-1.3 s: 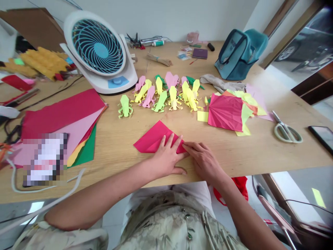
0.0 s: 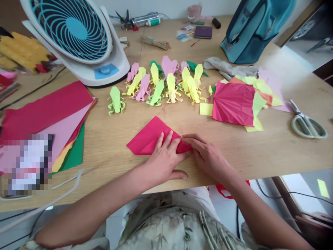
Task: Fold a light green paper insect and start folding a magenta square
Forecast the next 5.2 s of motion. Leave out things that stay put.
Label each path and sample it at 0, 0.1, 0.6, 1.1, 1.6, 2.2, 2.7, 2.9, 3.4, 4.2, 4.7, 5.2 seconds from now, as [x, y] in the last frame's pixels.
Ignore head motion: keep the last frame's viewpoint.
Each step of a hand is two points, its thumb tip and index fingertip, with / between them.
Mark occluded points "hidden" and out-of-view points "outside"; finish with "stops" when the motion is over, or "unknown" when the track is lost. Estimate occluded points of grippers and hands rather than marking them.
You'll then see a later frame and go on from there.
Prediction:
left hand: [188, 178]/[192, 151] [188, 178]/[191, 152] [184, 178]/[189, 151] [168, 177]/[178, 154] [168, 179]/[178, 154] [168, 179]/[177, 154] [178, 187]/[180, 154] [181, 187]/[177, 152] [176, 189]/[163, 153] [169, 175]/[152, 147] [180, 174]/[173, 148] [173, 172]/[166, 148]
right hand: [194, 148]/[179, 142] [194, 148]/[180, 142] [197, 153]/[179, 143] [198, 152]/[179, 143] [187, 148]/[175, 147] [182, 142]/[171, 134] [181, 141]/[171, 135] [180, 141]/[172, 136] [182, 140]/[171, 133] [181, 140]/[170, 133] [175, 168]/[169, 147] [179, 167]/[182, 145]

